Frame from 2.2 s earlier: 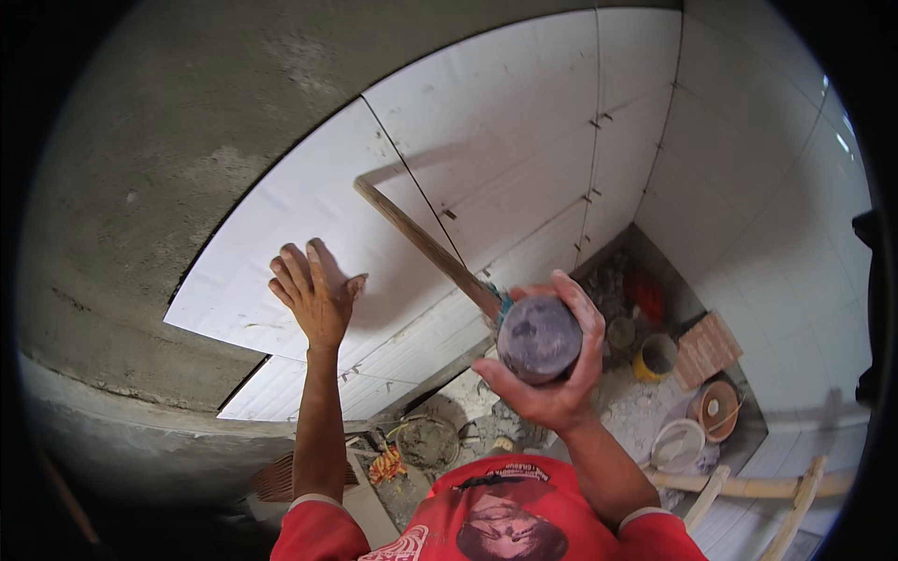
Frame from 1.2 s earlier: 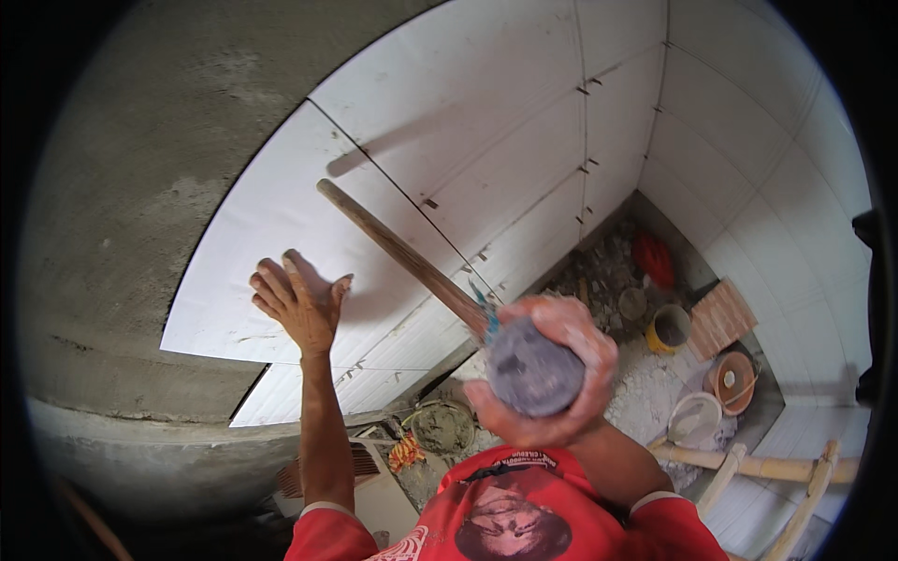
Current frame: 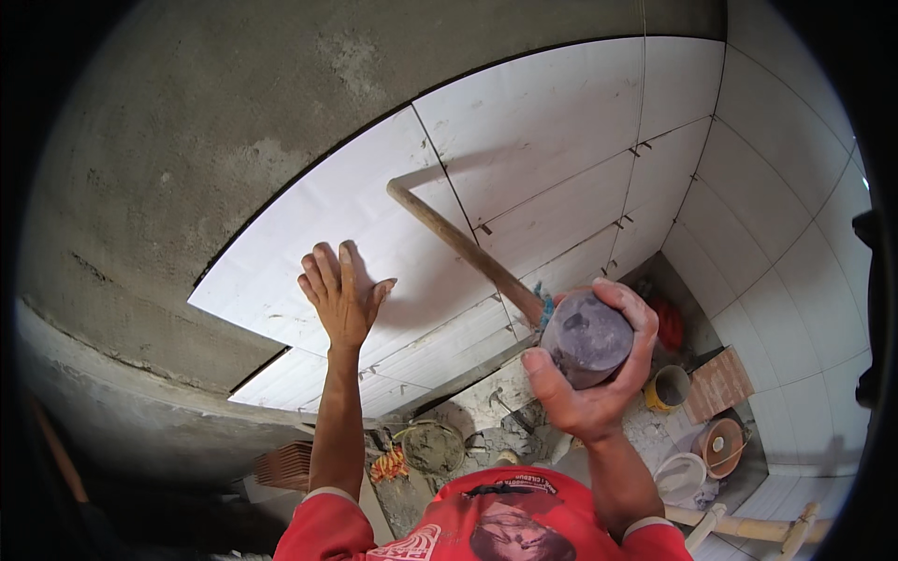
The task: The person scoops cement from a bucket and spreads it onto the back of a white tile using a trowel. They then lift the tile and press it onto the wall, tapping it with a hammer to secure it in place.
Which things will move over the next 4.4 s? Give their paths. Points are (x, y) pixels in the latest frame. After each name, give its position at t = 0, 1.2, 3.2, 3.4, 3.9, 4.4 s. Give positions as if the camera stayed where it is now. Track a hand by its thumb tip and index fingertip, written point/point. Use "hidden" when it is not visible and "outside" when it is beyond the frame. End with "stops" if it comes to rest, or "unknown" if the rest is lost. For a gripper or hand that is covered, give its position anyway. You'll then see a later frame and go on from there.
rubber mallet with wooden handle: (528, 303) (328, 386) (445, 360) (481, 327) (499, 331) (509, 341)
left hand: (394, 287)/(343, 248) (401, 274)/(351, 246) (405, 284)/(347, 255) (400, 283)/(341, 257) (391, 284)/(323, 261) unknown
right hand: (535, 361)/(604, 292) (373, 457)/(340, 425) (451, 431)/(529, 390) (485, 395)/(578, 346) (502, 383)/(576, 325) (500, 391)/(572, 343)

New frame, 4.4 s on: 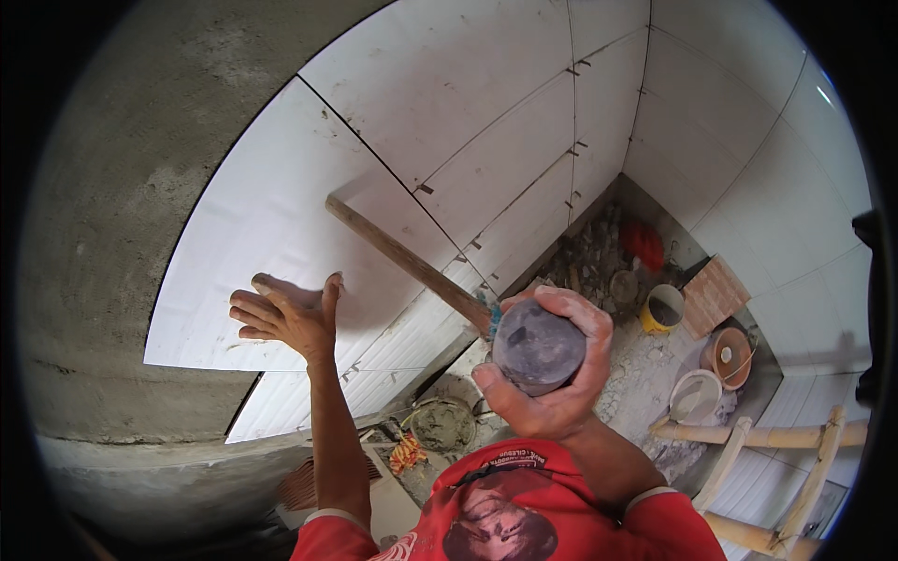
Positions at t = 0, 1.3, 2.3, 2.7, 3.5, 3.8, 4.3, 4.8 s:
rubber mallet with wooden handle: (477, 314) (408, 304) (290, 393) (236, 461) (238, 468) (301, 403) (377, 358) (481, 311)
right hand: (482, 374)/(554, 300) (448, 396)/(524, 313) (332, 496)/(339, 429) (308, 505)/(231, 521) (308, 495)/(221, 515) (376, 457)/(301, 482) (425, 452)/(499, 424) (485, 400)/(631, 282)

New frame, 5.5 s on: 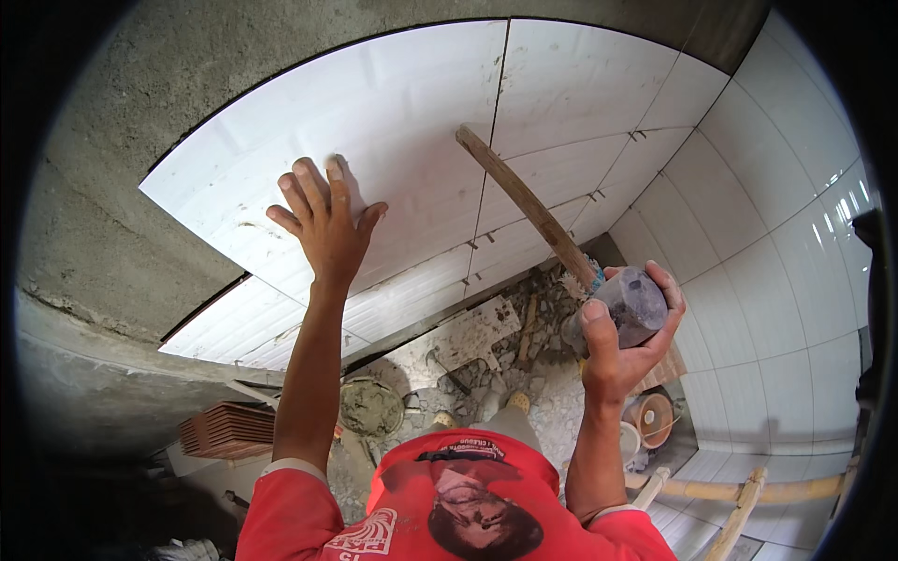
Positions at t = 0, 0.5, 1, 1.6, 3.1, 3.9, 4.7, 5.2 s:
rubber mallet with wooden handle: (575, 262) (596, 261) (589, 252) (405, 351) (378, 331) (429, 319) (428, 331) (400, 357)
right hand: (585, 300)/(643, 261) (613, 325)/(681, 275) (609, 303)/(666, 264) (429, 402)/(454, 373) (413, 389)/(438, 346) (422, 407)/(551, 342) (401, 432)/(546, 381) (392, 438)/(499, 380)

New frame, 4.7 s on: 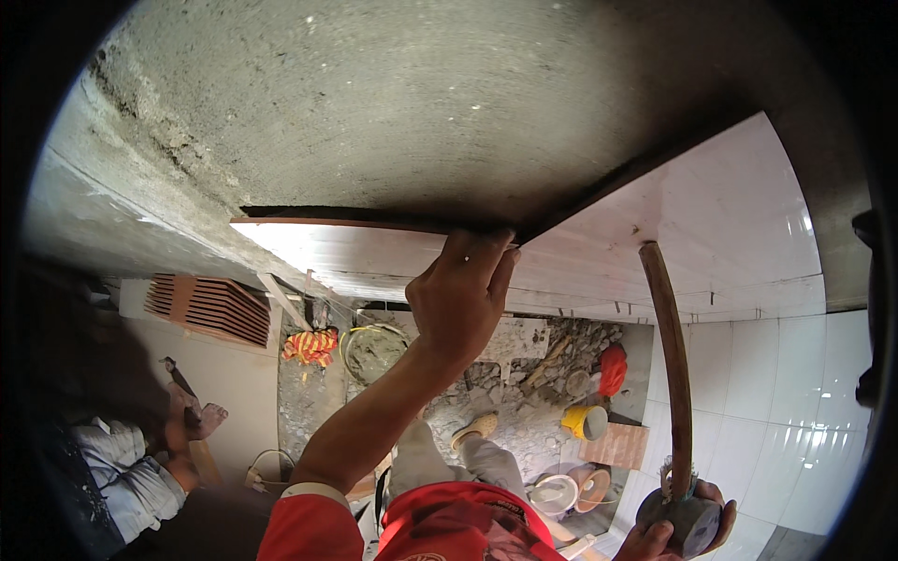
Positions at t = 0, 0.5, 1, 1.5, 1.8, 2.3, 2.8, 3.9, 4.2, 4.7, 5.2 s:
rubber mallet with wooden handle: (682, 442) (658, 453) (670, 452) (682, 463) (670, 450) (660, 458) (666, 466) (732, 422) stops
left hand: (518, 255)/(506, 239) (513, 243)/(500, 233) (498, 234)/(485, 225) (494, 229)/(482, 220) (493, 230)/(479, 221) (731, 257)/(728, 222) (801, 239)/(806, 224) (795, 225)/(796, 201) (795, 227)/(796, 203) (793, 242)/(800, 220) (793, 240)/(801, 221)
right hand: (661, 520)/(739, 509) (633, 518)/(711, 496) (629, 489)/(698, 488) (639, 495)/(701, 492) (630, 480)/(690, 476) (637, 484)/(676, 472) (654, 487)/(678, 475) (706, 441)/(740, 434) stops

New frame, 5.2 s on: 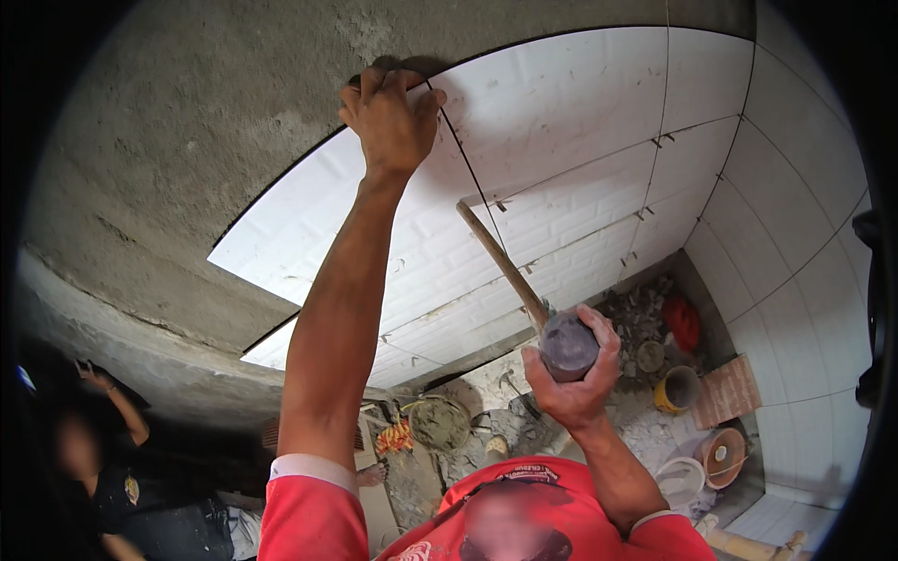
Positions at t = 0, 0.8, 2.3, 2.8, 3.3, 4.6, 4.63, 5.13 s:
rubber mallet with wooden handle: (535, 306) (513, 329) (489, 389) (473, 395) (486, 404) (492, 421) (494, 420) (498, 401)
left hand: (437, 98)/(417, 83) (350, 141)/(347, 101) (342, 325)/(334, 310) (325, 303)/(317, 296) (330, 305)/(321, 299) (322, 318)/(307, 305) (326, 319)/(309, 303) (301, 296)/(296, 292)
right hand: (528, 348)/(579, 307) (511, 369)/(559, 320) (474, 423)/(506, 394) (453, 421)/(479, 393) (469, 427)/(497, 401) (482, 442)/(514, 421) (485, 444)/(517, 424) (472, 442)/(519, 413)

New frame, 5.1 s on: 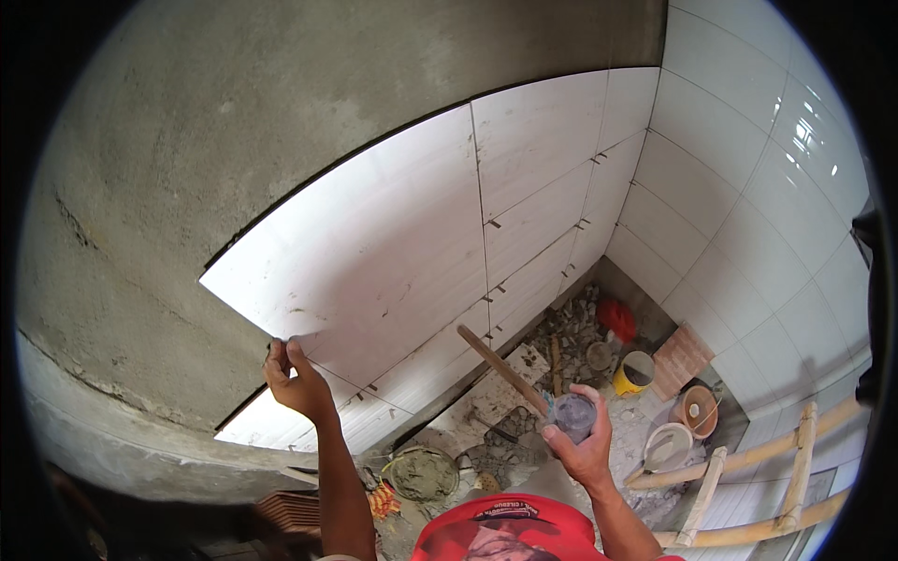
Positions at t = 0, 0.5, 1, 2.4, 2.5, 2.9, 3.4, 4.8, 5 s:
rubber mallet with wooden handle: (535, 400) (532, 406) (625, 424) (579, 382) (579, 382) (579, 382) (579, 382) hidden hidden
small tile spacer shard: hidden hidden hidden hidden hidden hidden (632, 373) (508, 326) (508, 272)
left hand: (292, 344)/(281, 341) (369, 386)/(360, 371) (434, 467)/(431, 477) (573, 431)/(563, 438) (577, 428)/(566, 436) (581, 422)/(572, 431) (598, 403)/(590, 408) (507, 330)/(502, 324) (465, 214)/(469, 184)
right hand: (546, 432)/(573, 391) (550, 419)/(571, 400) (625, 424)/(640, 424) (625, 387)/(624, 386) (628, 385)/(628, 384) (617, 379)/(618, 379) (635, 369)/(633, 370) (516, 332)/(516, 335) (515, 270)/(511, 279)

